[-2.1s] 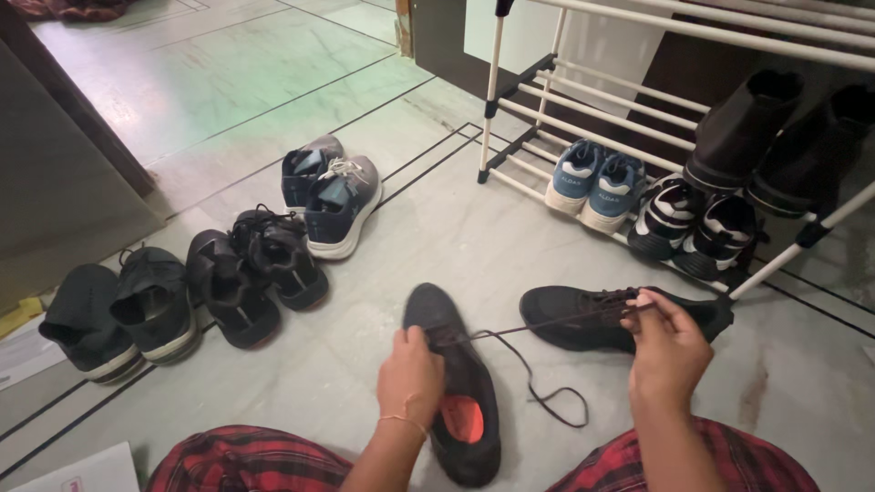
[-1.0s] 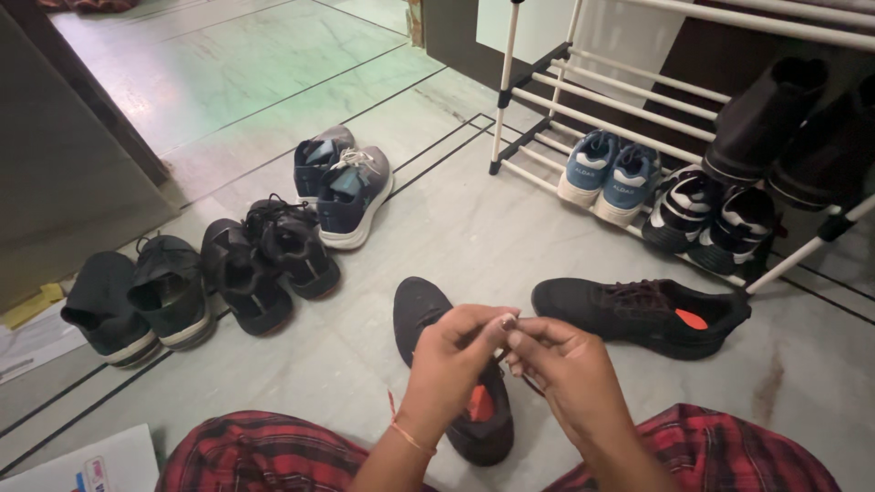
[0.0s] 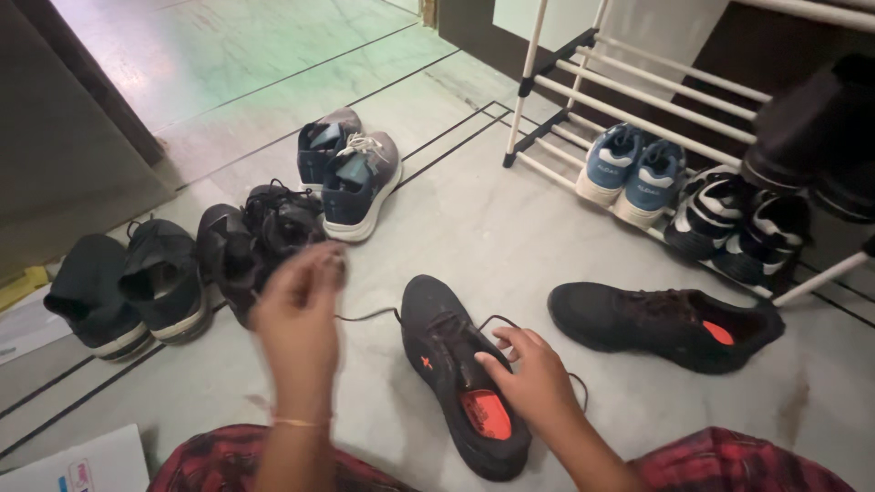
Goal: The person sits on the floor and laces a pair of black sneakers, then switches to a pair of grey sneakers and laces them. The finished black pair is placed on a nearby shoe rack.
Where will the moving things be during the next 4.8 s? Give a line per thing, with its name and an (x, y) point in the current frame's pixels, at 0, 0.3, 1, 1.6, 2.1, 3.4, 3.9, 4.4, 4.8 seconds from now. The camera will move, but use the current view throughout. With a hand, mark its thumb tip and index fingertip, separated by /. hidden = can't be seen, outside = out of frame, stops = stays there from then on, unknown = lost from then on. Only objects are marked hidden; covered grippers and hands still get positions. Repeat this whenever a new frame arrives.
black sneaker with orange insole: (462, 374) (473, 367) (478, 360) (479, 366) (476, 367) (480, 363) (483, 363) (494, 347) (494, 347)
dark shoelace: (399, 320) (479, 325) (470, 326) (474, 331) (486, 323) (513, 340) (529, 339) (560, 341) (516, 331)
left hand: (331, 261)/(334, 249) (479, 332)/(478, 328) (484, 333)/(469, 304) (482, 334)/(464, 299) (480, 346)/(462, 293) (463, 342)/(439, 294) (467, 339)/(445, 296) (556, 355)/(552, 325) (501, 323)/(506, 310)
right hand: (485, 357)/(500, 336) (507, 331)/(499, 336) (509, 329)/(491, 337) (502, 334)/(486, 342) (504, 330)/(497, 330) (532, 327)/(531, 318) (581, 326)/(578, 345) (586, 343)/(568, 369) (518, 351)/(503, 333)

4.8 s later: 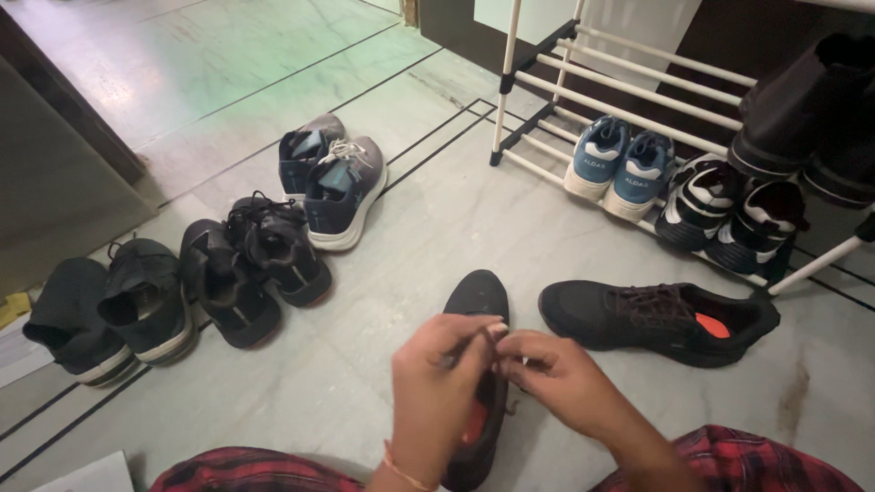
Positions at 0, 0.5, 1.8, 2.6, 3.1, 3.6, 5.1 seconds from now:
black sneaker with orange insole: (479, 372) (479, 372) (479, 372) (479, 372) (484, 363) (483, 367) (503, 380)
dark shoelace: (498, 342) (494, 342) (482, 340) (501, 341) (486, 332) (487, 338) (473, 339)
left hand: (480, 336)/(486, 321) (291, 280)/(298, 273) (354, 328)/(334, 331) (487, 353)/(492, 353) (462, 350)/(464, 340) (450, 352)/(463, 345) (311, 332)/(310, 340)
right hand: (504, 360)/(488, 342) (553, 358)/(549, 356) (564, 350)/(560, 344) (507, 364)/(492, 330) (499, 340)/(493, 341) (484, 344)/(487, 344) (529, 365)/(553, 306)

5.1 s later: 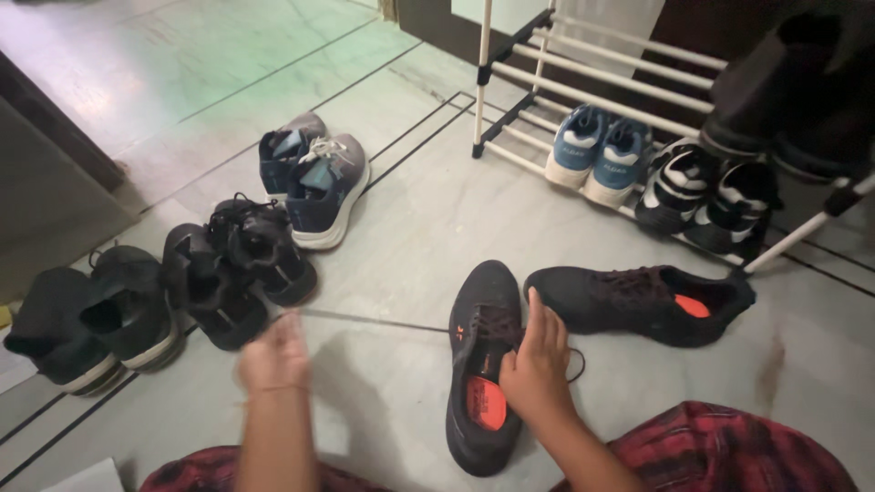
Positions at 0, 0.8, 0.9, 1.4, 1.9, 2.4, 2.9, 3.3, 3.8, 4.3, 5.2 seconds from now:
dark shoelace: (458, 328) (472, 328) (479, 325) (479, 325) (483, 329) (525, 332) (527, 326) (543, 336) (523, 345) (449, 336) (482, 329)
left hand: (295, 328)/(295, 336) (439, 332)/(440, 329) (447, 339)/(435, 324) (455, 348)/(438, 323) (479, 344)/(472, 355) (482, 354)/(478, 323) (467, 353)/(465, 330) (524, 356)/(522, 311) (506, 347)/(512, 335) (335, 268)/(333, 260) (494, 358)/(491, 356)
right hand: (512, 351)/(533, 291) (512, 355)/(529, 303) (507, 352)/(525, 306) (516, 345)/(526, 340) (489, 359)/(492, 325) (544, 330)/(546, 317) (736, 280)/(738, 276) (588, 313)/(576, 305) (538, 340)/(530, 335) (513, 363)/(523, 345) (521, 351)/(514, 349)

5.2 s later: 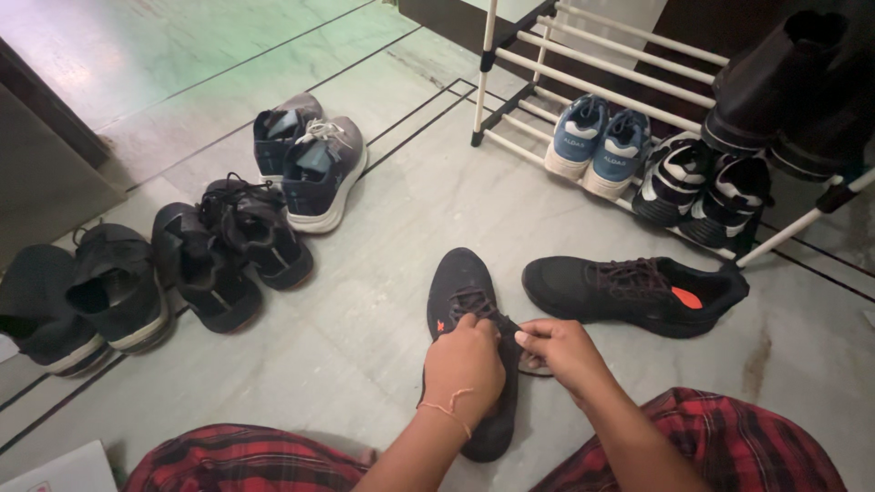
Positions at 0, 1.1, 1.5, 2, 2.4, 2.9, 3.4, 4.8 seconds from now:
dark shoelace: (481, 314) (505, 325) (523, 318) (521, 332) (515, 331) (514, 326) (528, 331) (502, 308)
left hand: (493, 343)/(489, 341) (496, 338)/(487, 315) (463, 342)/(432, 286) (466, 335)/(451, 310) (458, 329)/(451, 313) (466, 333)/(456, 313) (507, 347)/(501, 314) (483, 313)/(484, 309)
right hand: (518, 337)/(510, 335) (520, 327)/(517, 325) (657, 287)/(660, 292) (566, 347)/(563, 340) (527, 341)/(530, 342) (524, 332)/(526, 328) (570, 342)/(569, 357) (503, 319)/(487, 291)

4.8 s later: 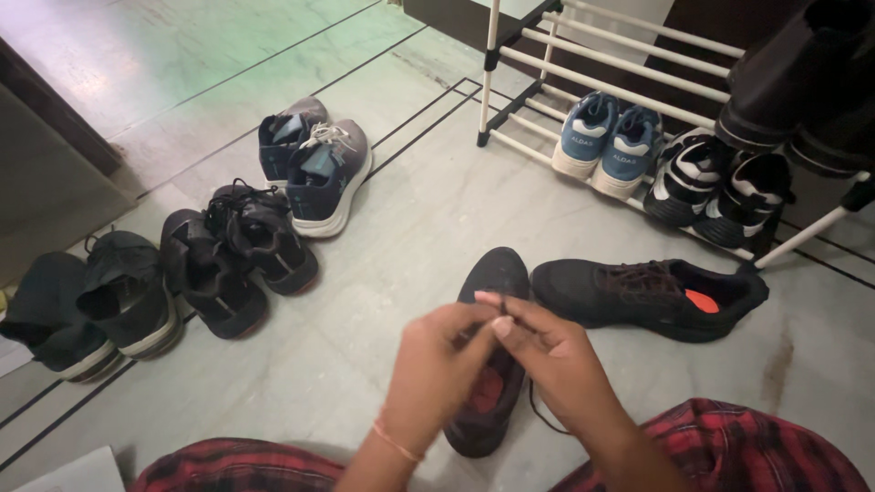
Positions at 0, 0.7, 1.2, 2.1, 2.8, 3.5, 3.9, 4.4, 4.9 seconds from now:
dark shoelace: (503, 314) (486, 313) (484, 315) (489, 314) (450, 328) (486, 316) (488, 317) (494, 330) (493, 328)
left hand: (483, 320)/(485, 316) (463, 337)/(461, 326) (458, 335)/(459, 328) (466, 340)/(470, 326) (232, 319)/(242, 312) (455, 342)/(450, 305) (468, 348)/(447, 327) (425, 334)/(415, 339) (517, 360)/(516, 355)
right hand: (503, 327)/(488, 297) (489, 333)/(490, 331) (478, 340)/(487, 341) (483, 341)/(487, 344) (523, 352)/(555, 282) (523, 337)/(516, 313) (518, 337)/(528, 325) (569, 346)/(584, 356) (537, 335)/(506, 328)

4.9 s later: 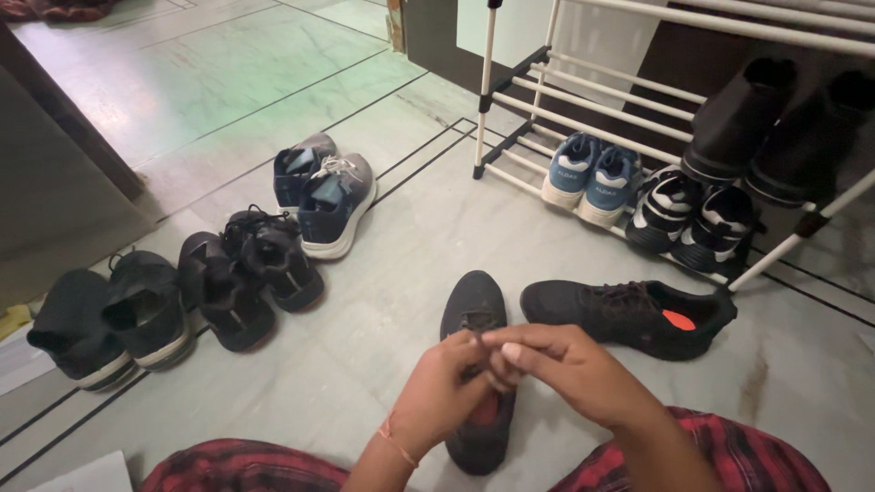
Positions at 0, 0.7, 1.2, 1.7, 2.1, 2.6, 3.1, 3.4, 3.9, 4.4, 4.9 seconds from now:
left hand: (502, 367)/(502, 363) (450, 338)/(452, 343) (465, 335)/(467, 349) (453, 330)/(449, 346) (457, 344)/(452, 359) (473, 346)/(470, 350) (469, 338)/(467, 346) (420, 342)/(418, 345) (452, 354)/(458, 337) (449, 352)/(444, 352) (467, 338)/(476, 331)
right hand: (520, 344)/(494, 339) (510, 339)/(497, 343) (511, 321)/(509, 292) (507, 324)/(538, 296) (471, 362)/(465, 334) (492, 352)/(481, 358) (510, 347)/(494, 326) (555, 355)/(548, 346) (509, 362)/(510, 347) (515, 366)/(519, 362) (502, 336)/(488, 330)

